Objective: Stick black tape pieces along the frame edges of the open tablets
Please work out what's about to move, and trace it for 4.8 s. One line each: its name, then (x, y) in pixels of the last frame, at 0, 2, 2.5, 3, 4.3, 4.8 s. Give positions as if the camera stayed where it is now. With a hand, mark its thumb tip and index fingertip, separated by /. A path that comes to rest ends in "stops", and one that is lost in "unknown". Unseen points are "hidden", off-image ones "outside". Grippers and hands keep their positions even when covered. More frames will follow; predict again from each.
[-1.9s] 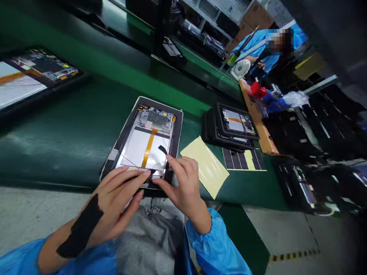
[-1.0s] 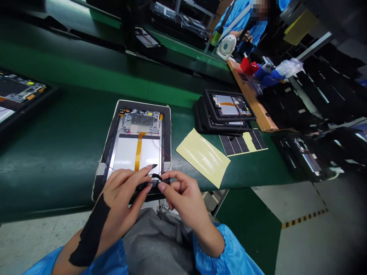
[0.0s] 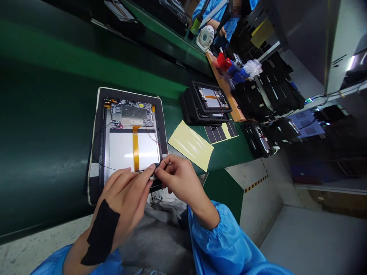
small black tape piece: (157, 170) (159, 174) (160, 174) (164, 167) (166, 167) (163, 165)
small black tape piece: hidden hidden hidden (181, 160) (187, 155) (185, 150)
left hand: (147, 178)/(158, 162) (141, 178)/(167, 184) (130, 190)/(160, 190) (162, 159)/(182, 158) (168, 155)/(183, 157) (170, 151)/(184, 149)
right hand: (154, 170)/(160, 173) (160, 169)/(161, 173) (161, 171)/(159, 174) (162, 172)/(159, 176) (156, 186)/(157, 169) (164, 174)/(157, 171)

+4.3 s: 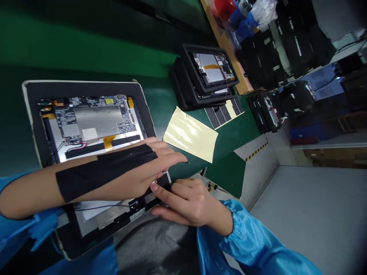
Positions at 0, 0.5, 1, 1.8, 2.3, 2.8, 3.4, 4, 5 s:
small black tape piece: (188, 162) (185, 154) (157, 164) hidden hidden hidden hidden (175, 159) (164, 157)
left hand: (163, 167)/(183, 164) (165, 160)/(183, 153) (139, 184)/(160, 170) (133, 200)/(163, 184) (145, 201)/(170, 187) (143, 198)/(169, 186) (145, 171)/(165, 166) (143, 177)/(178, 164) (158, 158)/(166, 152)
right hand: (153, 214)/(151, 188) (161, 193)/(152, 188) (159, 191)/(148, 177) (143, 154)/(148, 146) (147, 144)/(145, 149) (142, 140)/(145, 145) (139, 134)/(141, 137) (160, 148)/(142, 147) (171, 157)/(168, 164)

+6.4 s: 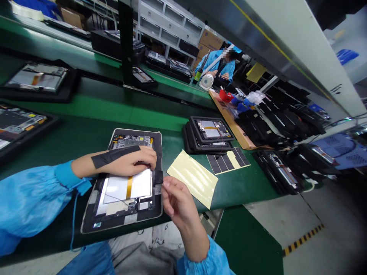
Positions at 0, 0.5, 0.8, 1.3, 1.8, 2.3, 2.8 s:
small black tape piece: (158, 177) (153, 175) (153, 173) (153, 174) (152, 174) (154, 176) (153, 178)
left hand: (150, 164)/(151, 173) (144, 164)/(148, 169) (144, 163)/(147, 168) (143, 165)/(148, 170) (143, 164)/(148, 169) (142, 167)/(150, 180) (142, 169)/(147, 183)
right hand: (164, 180)/(164, 187) (159, 172)/(156, 179) (157, 167)/(158, 178) (157, 166)/(159, 180) (157, 167)/(157, 177) (159, 167)/(157, 179) (161, 171)/(154, 180)

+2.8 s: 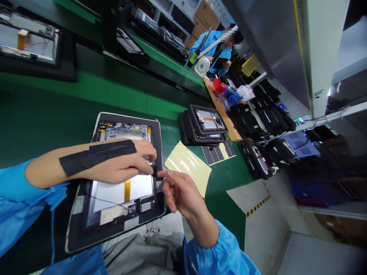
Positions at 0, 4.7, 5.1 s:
open tablet in black foam tray: hidden (131, 168) (139, 154)
small black tape piece: hidden (175, 153) (181, 145)
left hand: (141, 165)/(148, 180) (106, 143)/(89, 131) (115, 155)/(114, 142)
right hand: (166, 168)/(155, 176) (161, 174)/(169, 154) (175, 163)/(177, 150)

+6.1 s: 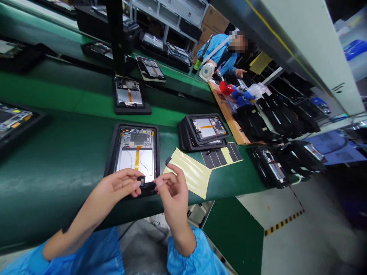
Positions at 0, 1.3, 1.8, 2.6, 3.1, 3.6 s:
small black tape piece: (168, 160) (159, 161) (170, 170) hidden hidden hidden
left hand: (143, 182)/(142, 178) (126, 183)/(141, 181) (141, 188)/(150, 181) (138, 189)/(150, 185) (135, 191)/(149, 188) (135, 190)/(149, 184)
right hand: (154, 179)/(164, 166) (150, 182)/(157, 165) (158, 182)/(165, 175) (154, 179)/(152, 181) (153, 178)/(154, 182) (152, 177)/(153, 178)

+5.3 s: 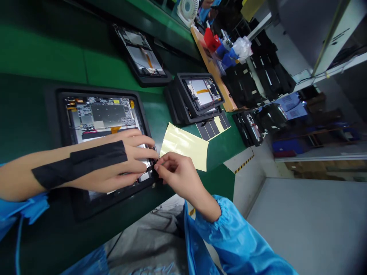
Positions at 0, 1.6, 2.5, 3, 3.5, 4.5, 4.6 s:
small black tape piece: hidden hidden hidden hidden (194, 136) (156, 151) (156, 151)
right hand: (154, 168)/(156, 168) (153, 193)/(142, 185) unknown

